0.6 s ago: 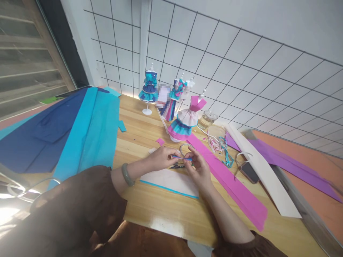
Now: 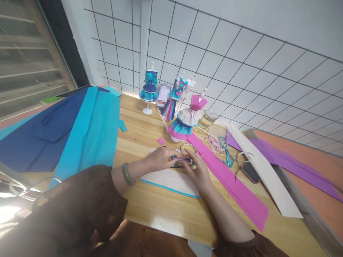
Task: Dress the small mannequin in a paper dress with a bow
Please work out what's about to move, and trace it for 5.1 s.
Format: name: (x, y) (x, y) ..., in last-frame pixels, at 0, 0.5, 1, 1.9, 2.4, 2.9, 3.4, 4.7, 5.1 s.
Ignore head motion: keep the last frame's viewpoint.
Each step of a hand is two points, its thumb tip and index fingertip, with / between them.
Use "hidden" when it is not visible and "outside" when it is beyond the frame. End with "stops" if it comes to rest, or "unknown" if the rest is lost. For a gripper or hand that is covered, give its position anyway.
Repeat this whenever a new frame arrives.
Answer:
left hand: (178, 160)/(182, 160) (179, 159)/(182, 154) (179, 154)/(179, 145) (181, 161)/(183, 149) (183, 162)/(183, 149) (181, 157)/(180, 148) (182, 160)/(182, 151) (181, 160)/(182, 149) (179, 156)/(180, 146)
right hand: (183, 162)/(184, 149) (184, 161)/(181, 156) (183, 162)/(182, 156) (189, 157)/(185, 160) (188, 157)/(184, 159) (192, 153)/(187, 152) (185, 158)/(185, 152) (179, 162)/(181, 149) (178, 163)/(181, 150)

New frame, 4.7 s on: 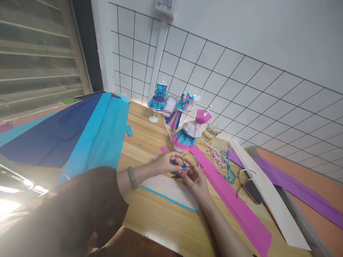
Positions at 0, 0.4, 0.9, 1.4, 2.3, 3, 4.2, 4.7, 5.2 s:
pleated blue and pink paper bow: (180, 166) (181, 166) (185, 164) (179, 165) (186, 165) (183, 175) (184, 169) (183, 174) (183, 168)
left hand: (184, 170)/(185, 159) (182, 166)/(183, 156) (184, 165)/(184, 157) (182, 170)/(184, 157) (185, 172)/(185, 154) (186, 175)/(187, 160) (184, 164)/(183, 153) (185, 167)/(185, 157) (184, 162)/(182, 153)
right hand: (181, 172)/(184, 159) (181, 173)/(184, 160) (186, 170)/(188, 158) (183, 171)/(185, 160) (190, 167)/(192, 162) (185, 170)/(186, 162) (192, 167)/(193, 161) (187, 169)/(190, 161) (190, 167)/(191, 161)

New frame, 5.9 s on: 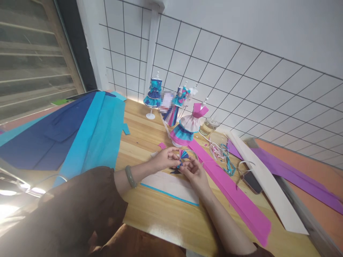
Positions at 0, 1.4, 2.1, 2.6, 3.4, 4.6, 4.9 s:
left hand: (182, 163)/(181, 151) (182, 161)/(181, 149) (181, 162)/(182, 148) (184, 163)/(183, 148) (185, 165)/(185, 151) (195, 124)/(190, 104) (196, 122)/(192, 104)
right hand: (183, 166)/(187, 158) (186, 166)/(190, 154) (187, 166)/(189, 154) (184, 163)/(188, 153) (187, 161)/(193, 150) (189, 161)/(195, 151) (189, 160)/(195, 150)

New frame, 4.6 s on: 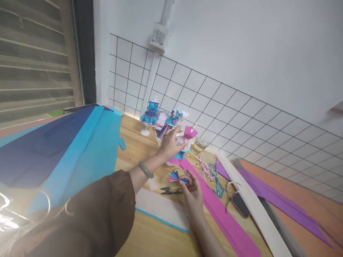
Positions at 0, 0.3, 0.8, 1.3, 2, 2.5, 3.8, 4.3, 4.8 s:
pleated blue and pink paper bow: (178, 178) (179, 177) (193, 151) (187, 141) stops
left hand: (186, 144)/(183, 127) (188, 143)/(185, 126) (187, 140)/(183, 125) (184, 133)/(183, 132) (185, 139)/(184, 133) (184, 139)/(183, 136) (187, 141)/(184, 133) (186, 141)/(184, 132) (186, 141)/(184, 130)
right hand: (181, 180)/(187, 170) (181, 179)/(187, 169) (193, 155)/(201, 153) (187, 142)/(194, 140) (187, 141)/(197, 142) (188, 141)/(197, 141) (189, 141)/(196, 140) stops

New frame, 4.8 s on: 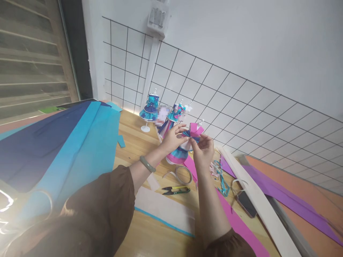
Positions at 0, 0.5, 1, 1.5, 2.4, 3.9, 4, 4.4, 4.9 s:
right hand: (192, 139)/(201, 135) (192, 139)/(202, 134) (192, 139)/(203, 134) (192, 139)/(202, 133) (192, 139)/(209, 131) unknown

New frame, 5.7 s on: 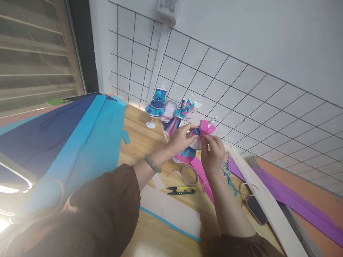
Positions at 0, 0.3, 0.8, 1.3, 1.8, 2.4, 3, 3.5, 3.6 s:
right hand: (204, 140)/(201, 137) (204, 142)/(200, 137) (202, 143)/(200, 136) (201, 137)/(211, 132) (202, 137)/(207, 132) (227, 153)/(227, 151) (235, 167)/(231, 165) (226, 165)/(227, 168) (225, 161)/(226, 162)

